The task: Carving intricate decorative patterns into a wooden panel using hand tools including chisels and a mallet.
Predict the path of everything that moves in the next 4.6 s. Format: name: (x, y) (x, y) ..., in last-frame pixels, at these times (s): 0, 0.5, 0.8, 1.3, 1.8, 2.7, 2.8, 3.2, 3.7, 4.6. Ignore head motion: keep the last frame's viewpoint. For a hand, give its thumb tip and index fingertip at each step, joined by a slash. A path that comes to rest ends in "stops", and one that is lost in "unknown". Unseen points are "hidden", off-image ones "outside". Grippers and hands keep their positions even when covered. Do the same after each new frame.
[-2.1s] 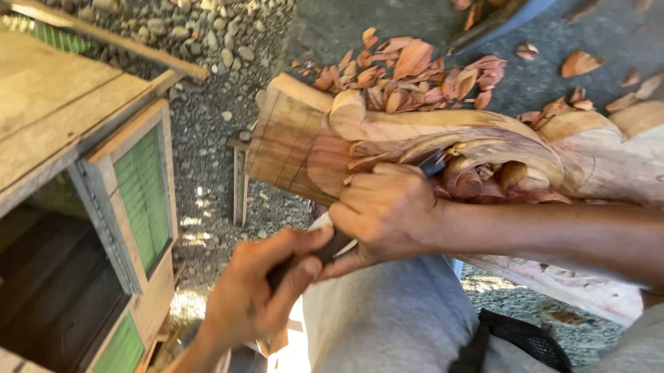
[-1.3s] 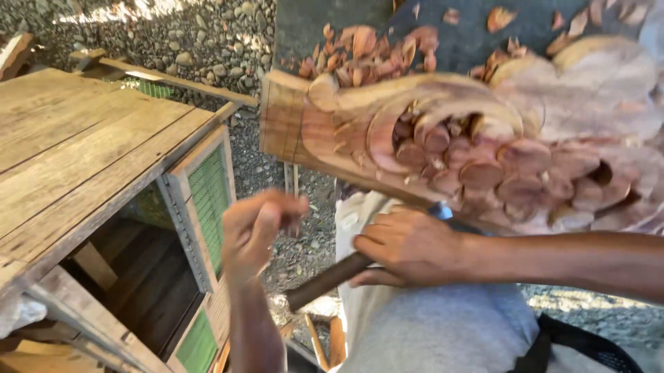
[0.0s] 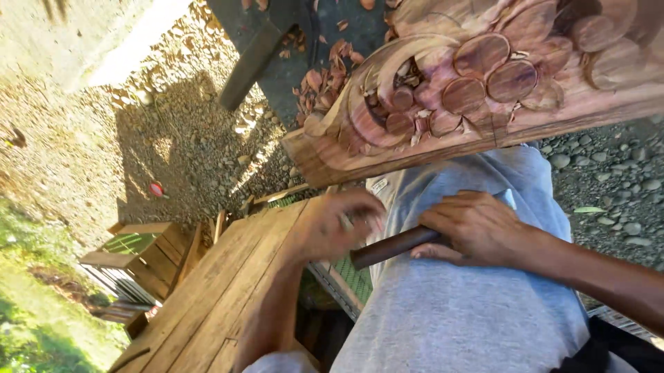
dark-handled chisel: (427, 232) (346, 206) (335, 186) (334, 180) (334, 189) (350, 190) (347, 181) (360, 222) (312, 182) (341, 196)
left hand: (374, 224)/(380, 213) (317, 233)/(329, 211) (306, 209)/(315, 193) (306, 202)/(318, 182) (297, 202)/(282, 187) (270, 240)/(257, 255) (291, 246)/(279, 259) (337, 254)/(327, 233) (284, 197)/(297, 177) (328, 236)/(330, 230)
right hand: (419, 257)/(428, 228) (335, 241)/(353, 203) (327, 216)/(330, 166) (321, 210)/(336, 168) (321, 212)/(355, 177) (336, 186)/(371, 172) (334, 191)/(369, 176) (328, 239)/(373, 220) (311, 212)/(314, 171) (318, 210)/(352, 182)

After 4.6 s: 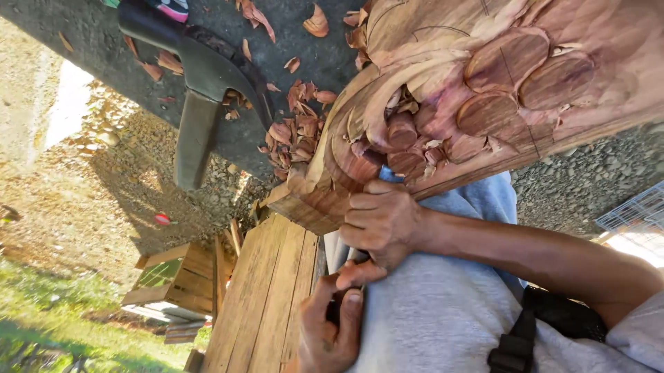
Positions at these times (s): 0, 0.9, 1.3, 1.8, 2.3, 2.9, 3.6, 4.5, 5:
dark-handled chisel: (359, 249) (488, 279) (510, 278) (377, 300) (411, 302) (505, 267) (535, 134) hidden hidden
left hand: (352, 294)/(352, 282) (426, 226)/(408, 187) (409, 222)/(400, 198) outside/(387, 333) (319, 317)/(345, 286) (413, 196)/(388, 164) (367, 170)/(353, 151) (347, 161)/(332, 138) (373, 197)/(360, 173)
right hand: (340, 286)/(371, 240) (471, 273)/(503, 268) (487, 272)/(527, 259) (373, 307)/(386, 271) (406, 311)/(425, 287) (492, 273)/(511, 259) (555, 160)/(542, 119) unknown

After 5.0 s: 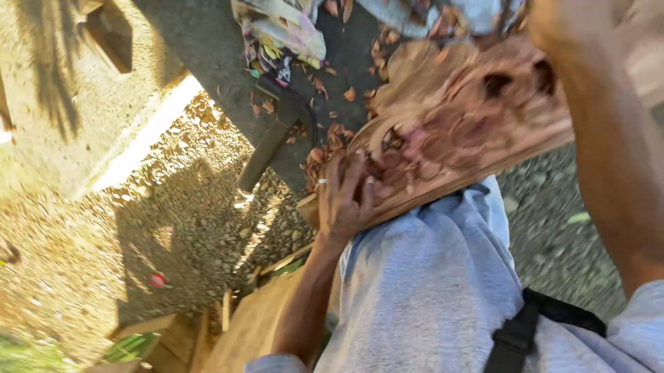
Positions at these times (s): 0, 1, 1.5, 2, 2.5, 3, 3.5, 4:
wide gouge with pale-ended wooden handle: outside (484, 152) (487, 147) (483, 133) (520, 149) (504, 150) (492, 138) (498, 137)
left hand: (367, 180)/(361, 160) (442, 228)/(425, 156) (423, 219)/(421, 157) (427, 176)/(435, 135) (452, 240)/(450, 180) (437, 225)/(429, 164) (430, 189)/(440, 145) (435, 211)/(434, 158)
right hand: outside/(564, 12) (416, 189)/(415, 184) (419, 187)/(420, 186) (408, 165)/(412, 167) (438, 195)/(425, 193) (432, 188)/(428, 191) (421, 160)/(421, 164) (420, 184)/(415, 184)

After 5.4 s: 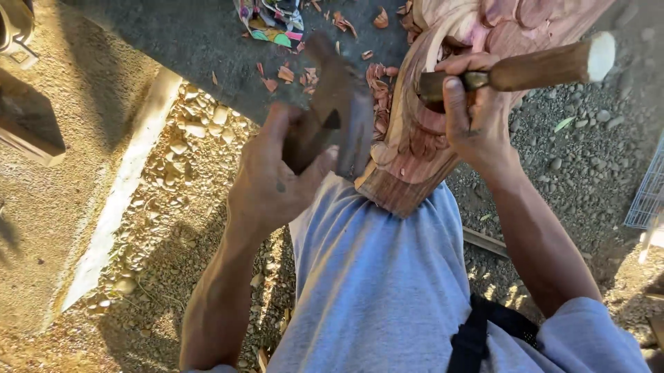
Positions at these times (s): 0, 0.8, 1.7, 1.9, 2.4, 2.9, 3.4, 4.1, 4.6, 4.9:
wide gouge with pale-ended wooden handle: (503, 76) hidden hidden hidden (476, 124) (415, 174) (405, 139) (399, 135) (408, 148) (402, 134)
claw hammer: (322, 119) (508, 95) (498, 73) (587, 84) (275, 105) (280, 147) stops
left hand: (333, 152)/(305, 121) (496, 111)/(540, 61) (499, 69)/(519, 2) (621, 34)/outside (311, 91)/(295, 64) (415, 234)/(399, 154) (418, 202)/(409, 153) (410, 189)/(410, 151) (425, 213)/(421, 170) (407, 190)/(406, 150)
right hand: (450, 77)/(461, 70) (460, 108)/(464, 97) (465, 97)/(475, 74) (465, 92)/(468, 77) (451, 145)/(446, 142) (425, 231)/(390, 173) (398, 159)/(386, 136) (392, 161)/(378, 126) (403, 176)/(385, 149) (389, 155)/(377, 125)

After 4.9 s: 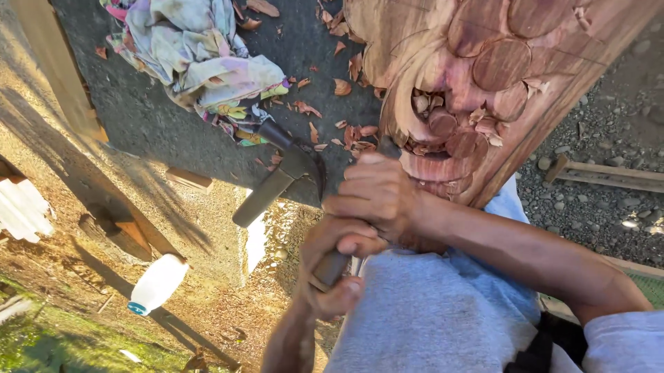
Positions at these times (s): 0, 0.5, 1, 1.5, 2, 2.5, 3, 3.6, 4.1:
wide gouge with pale-ended wooden handle: (358, 216) (357, 235) (407, 273) (540, 246) (491, 240) (476, 231) (511, 226) (555, 220) (563, 162)
claw hammer: (280, 178) (280, 178) (280, 178) (280, 178) (271, 195) (375, 213) (434, 222) (270, 178) (270, 178)
left hand: (356, 284)/(363, 232) (363, 312)/(372, 255) (371, 326)/(394, 275) (397, 225)/(400, 198) (281, 225)/(252, 209) (357, 320)/(319, 275) (440, 342)/(435, 289) (369, 209)/(349, 186) (362, 170)/(351, 164)
right hand: (338, 248)/(332, 205) (342, 270)/(333, 224) (390, 279)/(392, 238) (625, 269)/(491, 226) (443, 221)/(444, 211) (429, 201)/(439, 191) (454, 223)/(449, 210) (504, 222)/(500, 213) (517, 166)/(516, 159)

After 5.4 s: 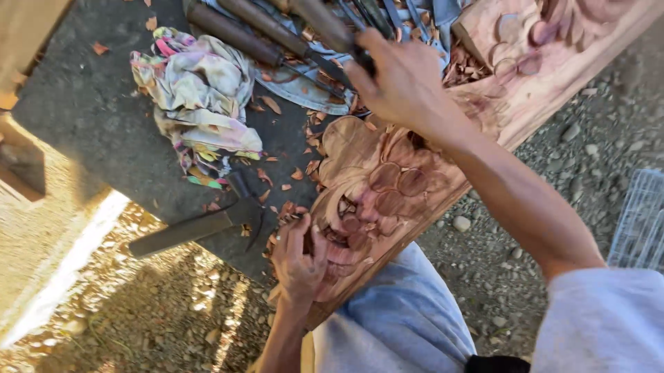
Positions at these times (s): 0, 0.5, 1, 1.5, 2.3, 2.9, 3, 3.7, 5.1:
wide gouge with pale-ended wooden handle: (351, 44) (301, 14) (266, 41) (266, 41) (266, 41) (266, 41) (266, 41) (266, 41) hidden
small brown-handled chisel: hidden hidden hidden outside outside outside outside hidden (452, 288)
left hand: (314, 228)/(309, 217) (310, 233)/(302, 222) (302, 245)/(293, 227) (297, 253)/(289, 240) (283, 268)/(278, 256) (296, 265)/(276, 262) (295, 266)/(276, 265) (297, 274)/(277, 273) (353, 322)/(344, 314)
right hand: (354, 68)/(369, 53) (333, 64)/(349, 41) (305, 112)/(301, 97) (355, 252)/(335, 222) (371, 250)/(356, 236) outside outside outside (440, 310)/(442, 293)

